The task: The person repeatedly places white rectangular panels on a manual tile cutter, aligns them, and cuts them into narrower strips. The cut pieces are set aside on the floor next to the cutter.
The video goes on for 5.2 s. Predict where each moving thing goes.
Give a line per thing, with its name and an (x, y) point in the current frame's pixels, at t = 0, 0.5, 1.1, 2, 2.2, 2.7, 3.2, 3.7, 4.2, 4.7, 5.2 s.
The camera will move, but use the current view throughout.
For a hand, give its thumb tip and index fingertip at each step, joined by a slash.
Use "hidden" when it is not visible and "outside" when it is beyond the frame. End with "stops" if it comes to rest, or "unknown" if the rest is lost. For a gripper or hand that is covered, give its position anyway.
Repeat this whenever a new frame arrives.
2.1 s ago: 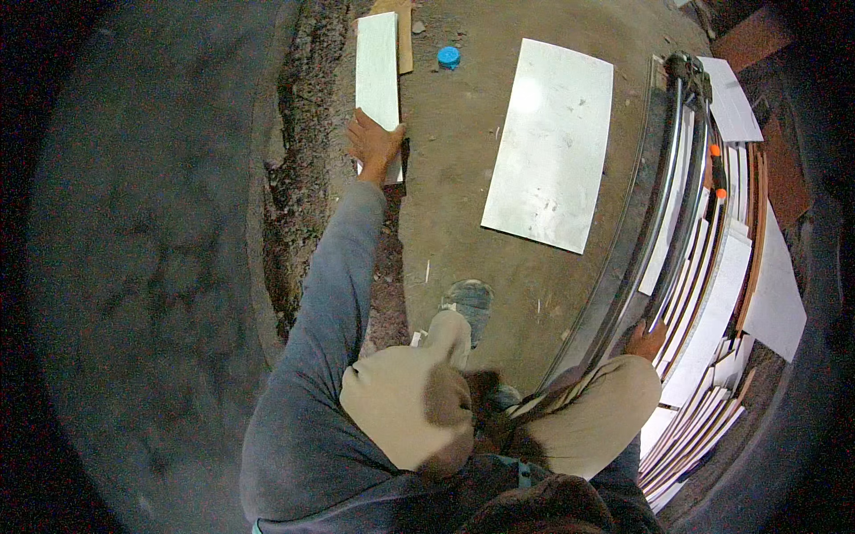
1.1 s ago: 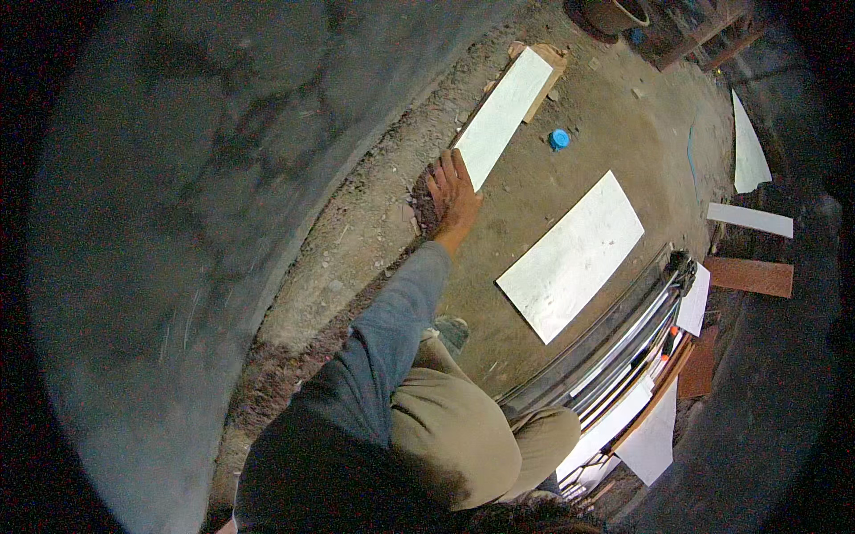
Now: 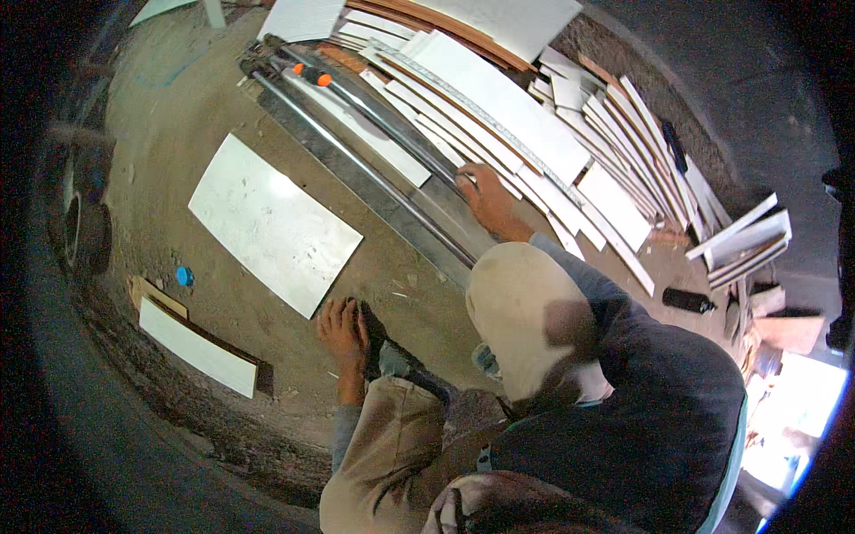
large white rectangular tile: (272, 224) (268, 222) (272, 224) (273, 224) (272, 224) (271, 226) (272, 225) (272, 222) (265, 225) (267, 226) (242, 237)
narrow white tile offcut: (366, 129) (366, 129) (349, 120) (403, 152) (401, 155) (428, 131) (518, 82) (511, 79) (515, 89) stops
left hand: (357, 315)/(348, 300) (308, 282)/(277, 283) (290, 293)/(281, 293) (289, 294)/(283, 291) (288, 296)/(282, 292) (283, 296)/(279, 292) (281, 297)/(275, 294) (284, 295)/(278, 294) (289, 288)/(279, 288) (277, 288)/(275, 291) (254, 299)/(248, 292)
right hand: (464, 184)/(468, 172) (488, 167)/(485, 157) (402, 162)/(411, 125) (475, 194)/(478, 175) (459, 214)/(460, 168) (478, 186)/(492, 167) (566, 143)/(579, 128) (563, 140)/(575, 128) (362, 256)/(353, 226) (346, 225)/(350, 211) (302, 261)/(294, 231)

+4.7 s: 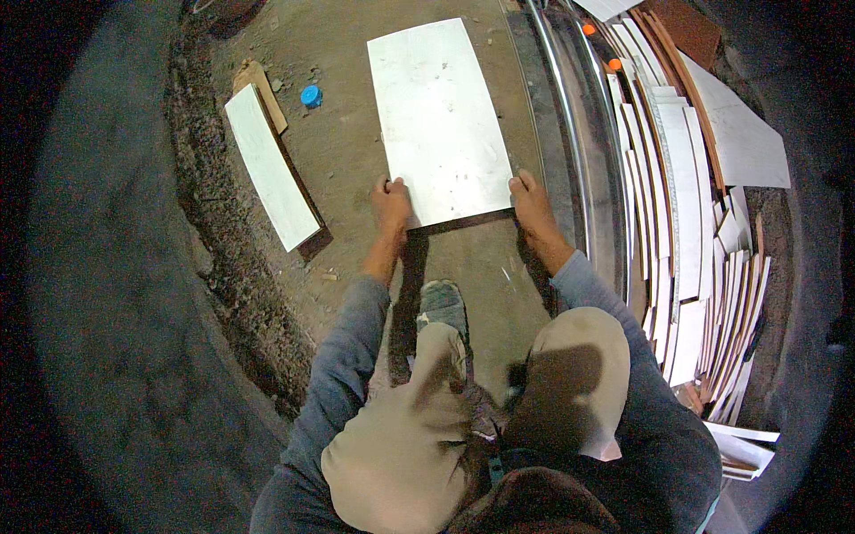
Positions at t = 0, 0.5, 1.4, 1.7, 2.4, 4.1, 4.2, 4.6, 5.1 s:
large white rectangular tile: (440, 120) (422, 112) (415, 119) (371, 92) (440, 201) (556, 140) (556, 140) (562, 130) (570, 132)
left hand: (399, 178)/(389, 177) (372, 170)/(368, 159) (355, 176)/(362, 185) (271, 182)/(275, 183) (212, 195)/(187, 211) (498, 104)/(509, 107) (501, 103)/(512, 105) (505, 97)/(509, 99) (520, 108)/(518, 100)
right hand: (510, 180)/(517, 170) (474, 184)/(484, 151) (478, 164)/(490, 144) (480, 142)/(514, 92) (508, 149)/(525, 162) (627, 211)/(627, 210) (626, 211)/(630, 209) stops

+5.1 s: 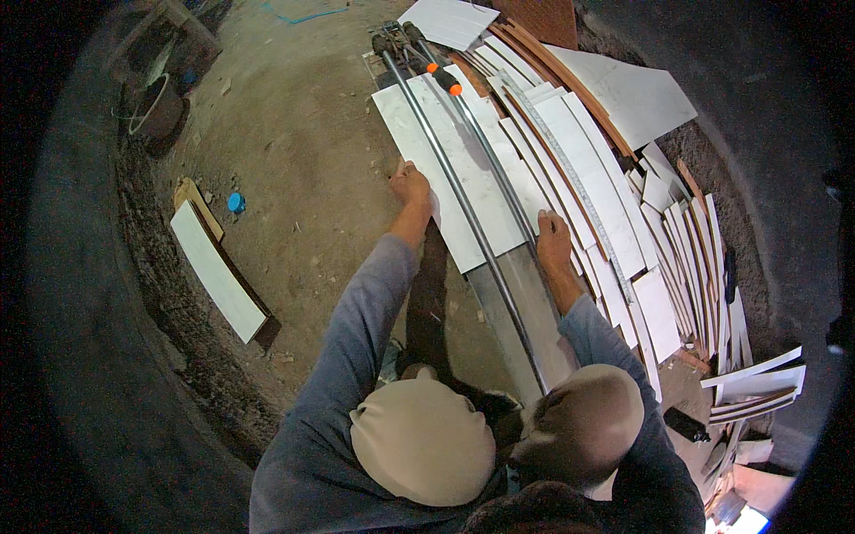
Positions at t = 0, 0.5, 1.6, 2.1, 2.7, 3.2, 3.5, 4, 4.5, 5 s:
large white rectangular tile: (461, 167) (465, 153) (460, 147) (469, 154) (461, 146) stops
left hand: (411, 162)/(410, 155) (413, 152)/(405, 139) (423, 162)/(411, 151) (421, 168)/(411, 149) (421, 165)/(408, 147) (421, 158)/(406, 143) (421, 159)/(405, 144) stops
right hand: (540, 213)/(549, 211) (542, 217)/(554, 210) (540, 216)/(542, 209) (542, 210)/(552, 194) (541, 213)/(552, 200) (537, 215)/(549, 200) (537, 212)/(547, 196) (530, 150)/(532, 143) (495, 119)/(504, 110) (490, 124)/(502, 107)

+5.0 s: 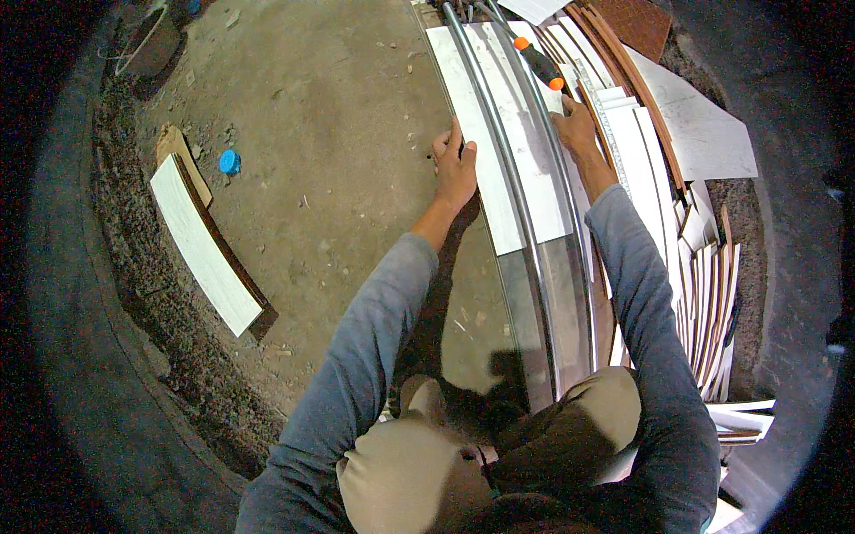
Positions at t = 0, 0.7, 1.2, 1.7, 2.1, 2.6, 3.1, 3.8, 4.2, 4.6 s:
large white rectangular tile: (508, 133) (505, 136) (506, 139) (521, 157) (519, 158) (520, 157) (522, 166) (523, 166) (522, 168) (519, 159)
left hand: (473, 145)/(454, 119) (470, 144)/(451, 118) (466, 141)/(450, 114) (499, 252)/(483, 221) (501, 247)/(483, 218) (501, 247)/(483, 218) (491, 261)/(486, 234) (488, 261)/(487, 235) (488, 260)/(488, 235) (492, 272)/(486, 242)
right hand: (547, 113)/(561, 96) (547, 112)/(560, 95) (543, 111)/(558, 95) (576, 169)/(585, 153) (578, 183)/(587, 169) stops

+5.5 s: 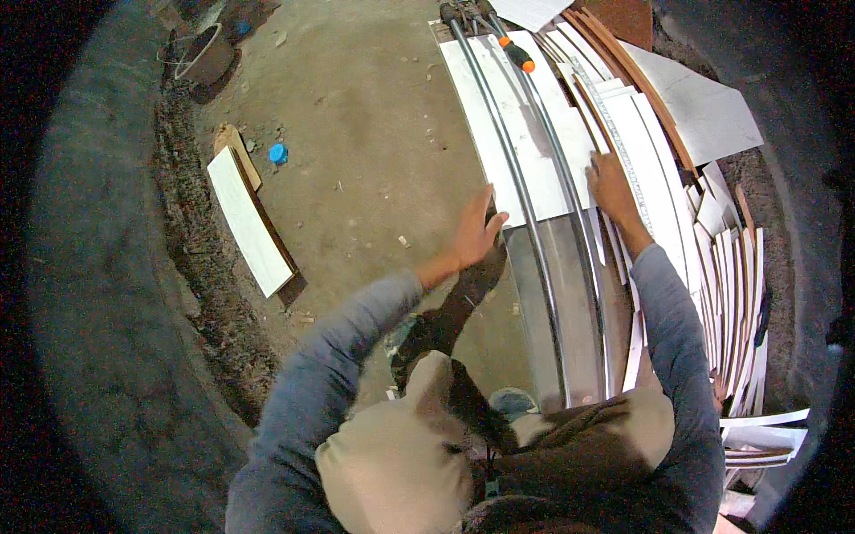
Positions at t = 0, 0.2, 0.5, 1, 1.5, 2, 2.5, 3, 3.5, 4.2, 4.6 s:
large white rectangular tile: (518, 127) (521, 126) (514, 126) (511, 128) (514, 128) (515, 127) (517, 125) (521, 142) (525, 150) (529, 147) (553, 141)
left hand: (505, 212)/(490, 183) (468, 196)/(465, 177) (478, 131)/(466, 122) (480, 125)/(465, 109) (479, 126)/(465, 109) (479, 124)/(464, 108) (487, 147)/(473, 128) (513, 227)/(499, 205) (522, 231)/(503, 212) (517, 229)/(501, 212) (514, 228)/(500, 209)
right hand: (590, 167)/(593, 151) (575, 120)/(578, 109) (558, 96)/(565, 85) (550, 94)/(562, 81) (551, 94)/(561, 82) (549, 93)/(559, 81) (565, 115)/(567, 100) (581, 140)/(581, 123) (581, 144)/(581, 126) (581, 147)/(581, 130) (650, 183)/(663, 169)

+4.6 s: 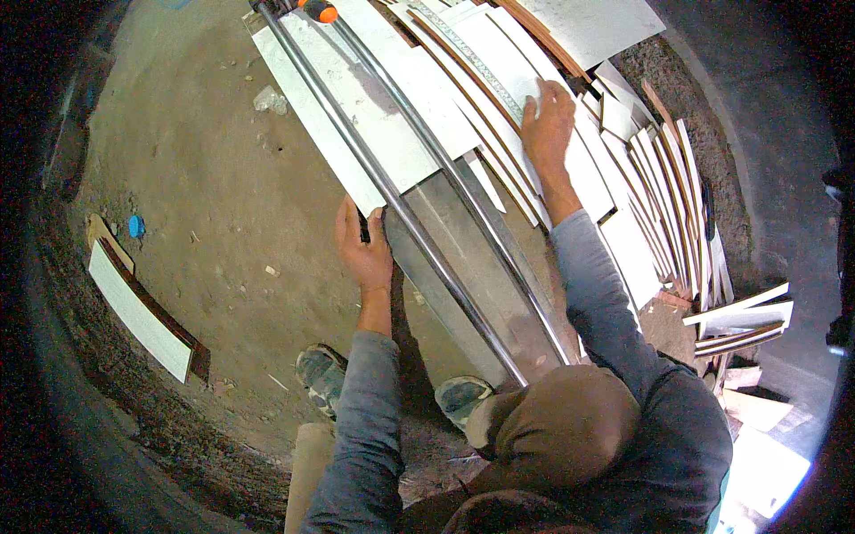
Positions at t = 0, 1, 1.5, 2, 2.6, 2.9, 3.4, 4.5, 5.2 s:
large white rectangular tile: (367, 96) (340, 100) stops
white tile strip with brown back: (136, 312) (130, 305) (110, 303) (218, 217) (240, 197) (251, 218) (264, 174) (296, 152) (303, 154)
left hand: (376, 212)/(354, 196) (150, 298)/(131, 326) (123, 303)/(116, 312) (222, 217)/(248, 195) (238, 218)/(277, 183) (226, 207)/(264, 175) (254, 144)/(265, 134) (280, 100)/(280, 94) (282, 93)/(283, 87)
right hand: (528, 103)/(540, 83) (391, 180)/(393, 144) (393, 175)/(396, 141) (286, 314)/(277, 250) (325, 272)/(309, 234) (346, 240)/(341, 234) (366, 246)/(352, 212) (371, 234)/(361, 216) (374, 231)/(364, 211)

